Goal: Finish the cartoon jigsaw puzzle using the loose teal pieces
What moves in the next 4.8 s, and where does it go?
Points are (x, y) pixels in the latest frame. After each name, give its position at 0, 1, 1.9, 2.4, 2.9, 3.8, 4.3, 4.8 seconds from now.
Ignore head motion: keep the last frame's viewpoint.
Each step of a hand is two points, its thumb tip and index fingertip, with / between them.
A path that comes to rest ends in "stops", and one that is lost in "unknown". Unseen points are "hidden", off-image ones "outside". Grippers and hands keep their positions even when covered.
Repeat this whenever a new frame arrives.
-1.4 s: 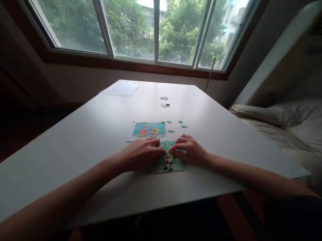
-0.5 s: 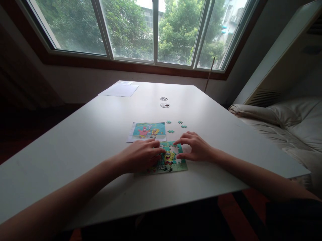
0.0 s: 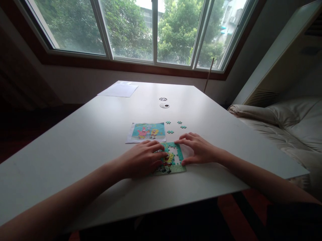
teal puzzle piece: (170, 132) (170, 132) (174, 134) (178, 137) stops
teal puzzle piece: (183, 127) (183, 127) (185, 131) (186, 135) stops
teal puzzle piece: (180, 123) (180, 123) (182, 126) (185, 132) stops
teal puzzle piece: (168, 123) (168, 123) (172, 124) (177, 129) stops
left hand: (160, 162)/(168, 157) (162, 159)/(168, 156) (173, 131)/(171, 127) (177, 133)/(176, 131) (144, 139)/(149, 139) (146, 135)/(150, 131) (146, 134)/(153, 131) (145, 135)/(154, 130)
right hand: (182, 165)/(174, 143) (189, 131)/(183, 127) (186, 129)/(181, 125) (188, 133)/(183, 132) (188, 132)/(183, 131) stops

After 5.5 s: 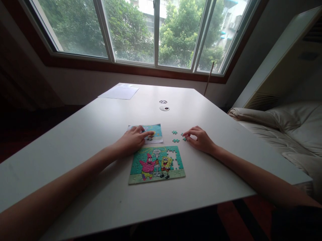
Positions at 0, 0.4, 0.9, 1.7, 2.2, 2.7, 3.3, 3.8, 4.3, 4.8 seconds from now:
teal puzzle piece: (176, 141) (176, 141) (175, 141) (175, 141) (175, 141) (175, 141) (176, 140) (179, 143) (178, 145) (171, 152)
left hand: (143, 138)/(154, 133) (144, 138)/(153, 133) (144, 138)/(154, 133) (143, 138)/(153, 132) (143, 138)/(154, 134) (143, 138)/(154, 133) (143, 138)/(153, 133) (144, 138)/(153, 133) (143, 138)/(153, 133) (151, 137)/(151, 137)
right hand: (186, 137)/(183, 137) (180, 142)/(178, 141) (178, 142)/(178, 141) (179, 142)/(179, 141) (179, 142)/(179, 141) (179, 142)/(179, 141) (181, 139)/(180, 139) (179, 140)/(177, 137) (178, 142)/(176, 140) (171, 148)/(170, 147)

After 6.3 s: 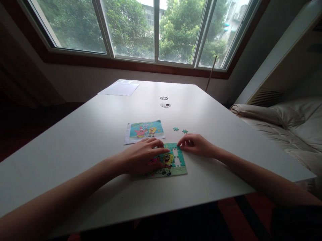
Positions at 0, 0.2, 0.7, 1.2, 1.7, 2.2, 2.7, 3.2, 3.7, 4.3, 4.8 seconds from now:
teal puzzle piece: (188, 136) (188, 136) (188, 136) (188, 136) (188, 136) (188, 136) (188, 136) (186, 136) (187, 138) (184, 139) (181, 146)
left hand: (162, 165)/(170, 154) (163, 164)/(170, 154) (163, 166)/(173, 154) (164, 162)/(174, 154) (163, 160)/(173, 155) (165, 166)/(171, 163) (165, 170)/(172, 166) (165, 169)/(172, 165) (163, 165)/(170, 161) (158, 159)/(164, 155) (157, 159)/(164, 154)
right hand: (182, 148)/(179, 147) (181, 148)/(179, 147) (181, 148)/(178, 147) (181, 148)/(178, 147) (182, 150)/(179, 148) (182, 150)/(179, 149) (189, 129)/(186, 128) (190, 136)/(190, 136) (191, 139)/(190, 138) (188, 140)/(188, 140) (183, 144)/(181, 142)

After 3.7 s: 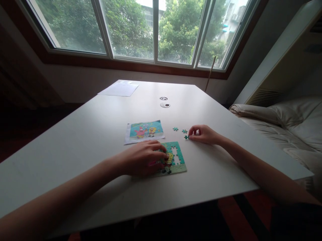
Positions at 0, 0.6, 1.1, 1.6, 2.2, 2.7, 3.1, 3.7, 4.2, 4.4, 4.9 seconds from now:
teal puzzle piece: (186, 137) (184, 138) (181, 145) (175, 148) (175, 149) (177, 146) (176, 150) (176, 152) (176, 146) (179, 145) (186, 137)
left hand: (162, 164)/(170, 161) (158, 158)/(164, 154) (157, 158)/(164, 154) (157, 158)/(164, 154) (157, 158)/(164, 153) (158, 158)/(163, 153) (157, 158)/(163, 153) (158, 158)/(163, 153) (160, 154)/(164, 152) stops
right hand: (191, 138)/(190, 137) (188, 140)/(188, 139) (183, 144)/(180, 142) (178, 146)/(177, 145) (178, 147)/(175, 147) (180, 142)/(177, 142) (179, 147)/(176, 147) (178, 150)/(175, 151) (179, 143)/(177, 141) (180, 142)/(178, 141) (189, 135)/(186, 134)

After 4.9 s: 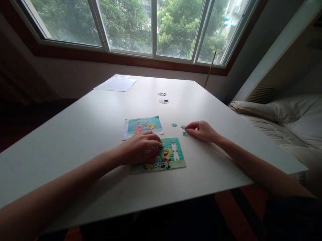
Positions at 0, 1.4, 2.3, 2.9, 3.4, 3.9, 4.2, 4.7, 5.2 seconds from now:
teal puzzle piece: (185, 133) (186, 135) (186, 137) (188, 138) (185, 135) stops
teal puzzle piece: (183, 127) (183, 127) (183, 127) (183, 127) (183, 127) (177, 135) (171, 144) (170, 140) (168, 133)
left hand: (158, 150)/(164, 149) (158, 151)/(164, 149) (158, 151)/(163, 149) (158, 151)/(164, 149) (159, 151)/(164, 150) (163, 145)/(164, 147) (170, 147)/(168, 150) (168, 142)/(166, 145) (155, 134)/(155, 134)
right hand: (188, 131)/(185, 130) (189, 137)/(186, 135) (188, 139)/(185, 137) (192, 141)/(189, 137) (186, 128)/(183, 125) (179, 137)/(178, 134) (172, 146)/(172, 141) (175, 141)/(174, 140) (174, 134)/(173, 135)

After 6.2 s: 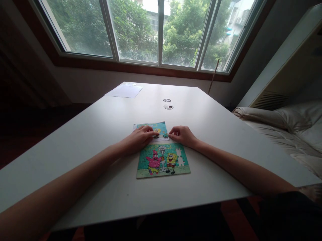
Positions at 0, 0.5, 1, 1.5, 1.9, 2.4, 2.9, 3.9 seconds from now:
teal puzzle piece: (166, 136) (166, 136) (166, 136) (167, 132) (174, 128) (182, 161) stops
left hand: (152, 137)/(159, 135) (151, 137)/(159, 136) (152, 137)/(159, 137) (153, 137)/(158, 137) (150, 137)/(158, 137) (163, 161)/(171, 155) (163, 165)/(171, 161) (169, 183)/(179, 167)
right hand: (170, 136)/(170, 136) (170, 136)/(170, 137) (170, 136)/(170, 137) (172, 132)/(172, 133) (178, 129)/(179, 130) (186, 160)/(189, 161) stops

